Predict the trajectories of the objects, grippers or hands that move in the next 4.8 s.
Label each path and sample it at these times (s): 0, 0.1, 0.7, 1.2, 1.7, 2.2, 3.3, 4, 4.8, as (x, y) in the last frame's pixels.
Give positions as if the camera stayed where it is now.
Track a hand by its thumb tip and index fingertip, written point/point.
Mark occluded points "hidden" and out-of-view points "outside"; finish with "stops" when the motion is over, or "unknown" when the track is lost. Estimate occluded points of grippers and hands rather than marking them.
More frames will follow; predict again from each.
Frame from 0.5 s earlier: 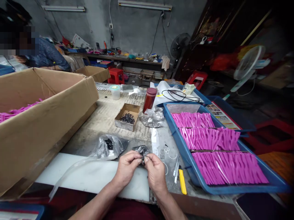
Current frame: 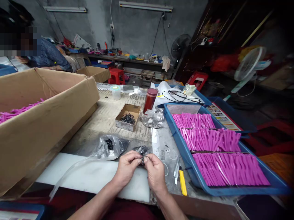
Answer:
small black plastic part: (143, 158) (142, 157) (123, 114) hidden hidden hidden hidden hidden hidden
small black plastic part: hidden hidden hidden hidden hidden (117, 147) (140, 160) stops
left hand: (141, 159)/(143, 160) (141, 159)/(143, 160) (122, 118)/(123, 114) (111, 146)/(111, 150) (111, 145)/(110, 149) (116, 149)/(120, 149) (138, 162)/(142, 161) (140, 160)/(140, 159) (140, 159)/(141, 158)

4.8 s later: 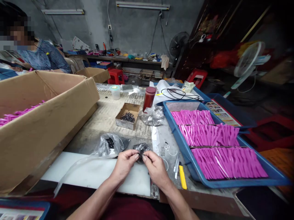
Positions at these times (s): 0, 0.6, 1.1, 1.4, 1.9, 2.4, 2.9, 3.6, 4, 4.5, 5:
small black plastic part: (140, 155) (140, 156) (140, 157) (140, 157) (133, 143) (121, 114) hidden hidden hidden hidden hidden
small black plastic part: hidden hidden hidden hidden hidden hidden hidden hidden (120, 145) (140, 154) (142, 153)
left hand: (140, 155)/(141, 154) (141, 156)/(141, 157) (140, 158)/(142, 160) (140, 158)/(142, 160) (134, 143)/(134, 145) (120, 117)/(122, 115) (113, 144)/(112, 148) (108, 142)/(111, 146) (118, 146)/(120, 150) (139, 155)/(140, 159) (142, 154)/(143, 159)

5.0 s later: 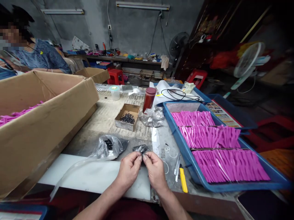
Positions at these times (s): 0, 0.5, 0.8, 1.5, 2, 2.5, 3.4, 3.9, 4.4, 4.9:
small black plastic part: (142, 155) (141, 155) (141, 156) (141, 156) (141, 157) (141, 157) (141, 158) (140, 157) (140, 158) (129, 135)
left hand: (142, 157)/(143, 161) (138, 155)/(140, 158) (140, 157)/(141, 161) (140, 156)/(140, 159) (140, 157)/(141, 160) (140, 157)/(140, 160) (140, 159)/(141, 162) (139, 158)/(140, 160) (139, 158)/(140, 161) (129, 135)/(130, 138)

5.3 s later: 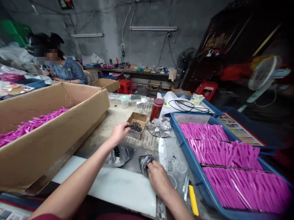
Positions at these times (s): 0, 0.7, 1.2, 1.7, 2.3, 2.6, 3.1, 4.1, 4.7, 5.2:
small black plastic part: hidden hidden hidden hidden (125, 152) (142, 165) (147, 167) (146, 170) stops
left hand: (129, 129)/(131, 128) (119, 154)/(119, 158) (116, 152)/(118, 155) (116, 152)/(120, 154) (124, 154)/(126, 157) (141, 168)/(143, 172) (145, 169)/(147, 172) (143, 170)/(146, 174) stops
right hand: (151, 169)/(146, 170) (150, 168)/(147, 171) (150, 168)/(148, 171) (151, 167)/(149, 170) (152, 166)/(150, 169) (150, 167)/(148, 170) (149, 167)/(148, 171) (151, 172)/(150, 177) stops

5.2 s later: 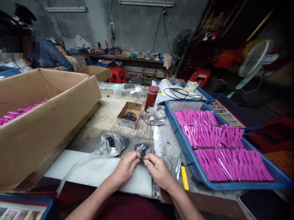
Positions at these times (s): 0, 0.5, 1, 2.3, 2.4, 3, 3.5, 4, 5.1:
small black plastic part: (141, 158) (141, 159) (141, 158) (135, 147) (128, 126) hidden hidden hidden hidden
left hand: (138, 159)/(141, 163) (138, 160)/(140, 163) (138, 160)/(140, 163) (133, 148)/(135, 151) (127, 128)/(129, 130) (116, 130)/(118, 132) (113, 145)/(113, 148) (110, 142)/(114, 144) (123, 146)/(124, 147)
right hand: (146, 160)/(145, 166) (145, 161)/(144, 166) (145, 160)/(144, 166) (147, 154)/(146, 159) (147, 154)/(143, 155) (144, 155)/(142, 156) (144, 154)/(143, 157) (145, 154)/(144, 158) (148, 155)/(142, 153)

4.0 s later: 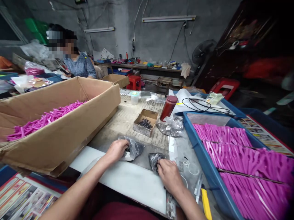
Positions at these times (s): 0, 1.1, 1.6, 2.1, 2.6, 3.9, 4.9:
small black plastic part: hidden (140, 151) (148, 153) (145, 151) (127, 144) (158, 163) (159, 164)
left hand: (127, 145)/(130, 148) (141, 151)/(141, 152) (149, 154)/(148, 153) (144, 152)/(145, 151) (126, 146)/(130, 145) (159, 165)/(158, 161) (160, 166)/(158, 162)
right hand: (160, 164)/(158, 168) (164, 166)/(157, 162) (164, 165)/(159, 162) (163, 165)/(160, 163) (162, 165)/(159, 164) (164, 166)/(162, 166) (164, 166)/(161, 170)

